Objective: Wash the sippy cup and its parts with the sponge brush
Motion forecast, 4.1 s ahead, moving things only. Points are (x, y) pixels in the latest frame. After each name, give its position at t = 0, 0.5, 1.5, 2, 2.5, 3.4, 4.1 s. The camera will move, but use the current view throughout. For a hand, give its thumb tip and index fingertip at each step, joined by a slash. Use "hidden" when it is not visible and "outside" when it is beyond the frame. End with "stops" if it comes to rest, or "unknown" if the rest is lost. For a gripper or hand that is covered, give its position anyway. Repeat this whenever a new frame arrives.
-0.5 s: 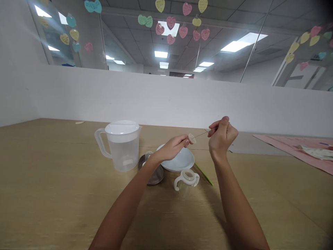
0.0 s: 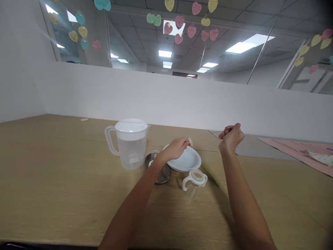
translucent silicone spout: (190, 142) (185, 140) (188, 153) (185, 154) (194, 143) (189, 136) (200, 133)
thin wire cleaning brush: (221, 140) (184, 151) (178, 159) (178, 159) (178, 159) hidden hidden
white screw collar ring: (151, 163) (151, 163) (151, 163) (153, 165) (157, 155) (189, 139) (200, 135)
left hand: (188, 142)/(190, 148) (184, 141)/(185, 146) (164, 157)/(159, 158) (159, 163)/(157, 161) (158, 153)/(157, 155) (187, 135)/(187, 134) (200, 135)/(199, 135)
right hand: (236, 124)/(225, 130) (192, 145)/(193, 141) (186, 154)/(185, 156) (184, 153)/(181, 154) (194, 143)/(193, 148) (188, 145)/(182, 130) (191, 136)/(190, 129)

